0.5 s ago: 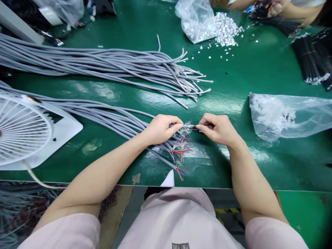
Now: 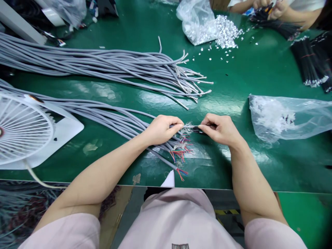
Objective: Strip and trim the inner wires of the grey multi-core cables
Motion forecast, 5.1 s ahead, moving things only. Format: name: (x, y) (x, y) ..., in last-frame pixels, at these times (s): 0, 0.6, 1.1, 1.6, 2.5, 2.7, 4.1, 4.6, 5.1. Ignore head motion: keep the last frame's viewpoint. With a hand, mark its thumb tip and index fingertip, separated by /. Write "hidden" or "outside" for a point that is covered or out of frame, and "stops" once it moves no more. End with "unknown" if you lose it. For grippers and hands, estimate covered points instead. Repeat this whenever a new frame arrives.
black thread snips: hidden hidden hidden hidden (196, 131) (196, 131) (196, 131) (200, 131) (217, 133)
thin metal pick tool: (200, 127) (200, 128) (198, 124) (199, 120) (200, 115) (200, 120) (199, 113) (201, 107) (201, 107)
single grey multi-core cable: (174, 127) (174, 127) (174, 126) (177, 123) (175, 117) (176, 118) (174, 117) (179, 126) (181, 126)
right hand: (200, 127)/(204, 129) (198, 128)/(201, 130) (196, 124)/(199, 126) (195, 123)/(195, 120) (192, 118)/(190, 117) (190, 119)/(189, 121) (200, 118)/(196, 115) (208, 138)/(202, 132) (216, 131)/(210, 127)

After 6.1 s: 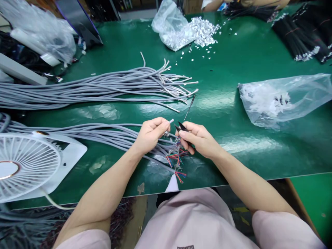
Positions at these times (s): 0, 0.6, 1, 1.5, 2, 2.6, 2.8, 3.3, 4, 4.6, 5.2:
black thread snips: (186, 133) (189, 136) (205, 121) (191, 133) (191, 134) (194, 130) (198, 132) (174, 137) (188, 122) (187, 142) (178, 142)
single grey multi-core cable: (165, 126) (168, 128) (170, 130) (171, 136) (172, 141) (168, 134) (169, 134) (167, 137) (167, 133) (164, 137) (162, 139)
left hand: (172, 121)/(168, 132) (173, 125)/(170, 133) (175, 129)/(172, 137) (179, 134)/(172, 143) (180, 143)/(175, 147) (180, 136)/(180, 136) (179, 137)/(179, 138) (178, 138)/(177, 139) (178, 133)/(176, 139) (175, 139)/(169, 142) (172, 141)/(167, 141)
right hand: (178, 132)/(178, 137) (181, 132)/(180, 136) (195, 116)/(194, 119) (188, 133)/(180, 133) (183, 138)/(184, 142) (182, 132)/(180, 136) (186, 134)/(177, 128) (182, 135)/(177, 136) (176, 127)/(178, 129) (180, 145)/(179, 144) (180, 146)/(169, 142)

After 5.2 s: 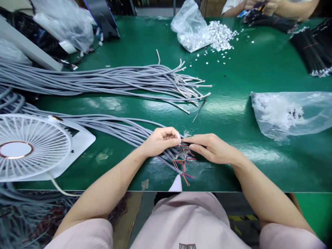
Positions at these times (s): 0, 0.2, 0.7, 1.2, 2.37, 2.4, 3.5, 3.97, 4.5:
black thread snips: (188, 143) (187, 144) (187, 145) (199, 130) outside outside (193, 118) (192, 120) (196, 117)
single grey multi-core cable: (173, 138) (173, 138) (174, 139) (174, 136) (179, 120) (179, 122) (172, 124) stops
left hand: (184, 141)/(178, 141) (184, 142)/(178, 141) (185, 141)/(179, 143) (186, 140)/(179, 140) (190, 126)/(184, 116) (190, 127)/(183, 115) (181, 126)/(177, 121) (179, 124)/(176, 121) (177, 123)/(174, 121)
right hand: (191, 147)/(179, 142) (189, 147)/(179, 145) (185, 148)/(182, 151) (186, 138)/(185, 134) (325, 115)/(315, 128) (311, 118)/(301, 130) (181, 121)/(181, 123) (179, 123)/(181, 118) (182, 119)/(182, 120)

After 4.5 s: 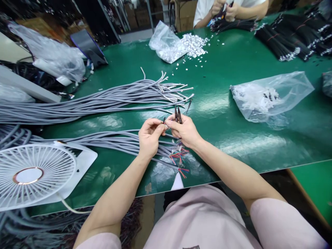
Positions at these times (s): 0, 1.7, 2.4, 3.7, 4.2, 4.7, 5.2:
black thread snips: (178, 116) (172, 120) (179, 132) (172, 137) (172, 136) (218, 127) (198, 122)
single grey multi-core cable: (158, 126) (157, 129) (162, 133) (160, 134) (159, 131) (163, 131) (165, 134)
left hand: (164, 125)/(161, 124) (164, 130)/(165, 123) (171, 137)/(171, 132) (167, 135)/(169, 134) (165, 129)/(165, 130) (170, 132)/(172, 127) (175, 136)/(174, 135)
right hand: (164, 120)/(168, 122) (164, 128)/(165, 128) (175, 135)/(174, 132) (169, 141)/(171, 139) (174, 139)/(174, 138) (204, 125)/(206, 131) unknown

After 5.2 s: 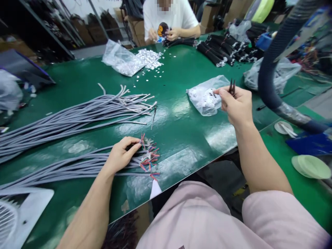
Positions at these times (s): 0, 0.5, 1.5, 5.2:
black thread snips: (155, 128) (144, 128) (142, 124) hidden
left hand: (142, 145)/(142, 144) (137, 144)/(138, 142) (133, 143)/(137, 140) unknown

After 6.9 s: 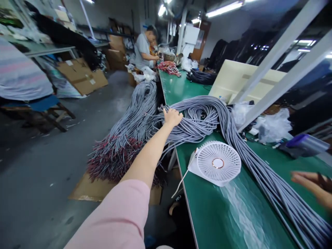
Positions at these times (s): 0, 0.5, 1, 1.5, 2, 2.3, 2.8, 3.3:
grey cable bundle with exposed red and blue wires: (179, 123) (179, 127) (171, 125) (168, 119) stops
grey cable bundle with pale wrapped tips: (246, 156) (246, 156) (246, 156) (246, 156) (246, 156) (246, 156) (249, 158) (251, 167)
left hand: (180, 113)/(180, 115) (178, 117)/(176, 118) (173, 123)/(171, 117) outside outside outside outside/(329, 242) outside

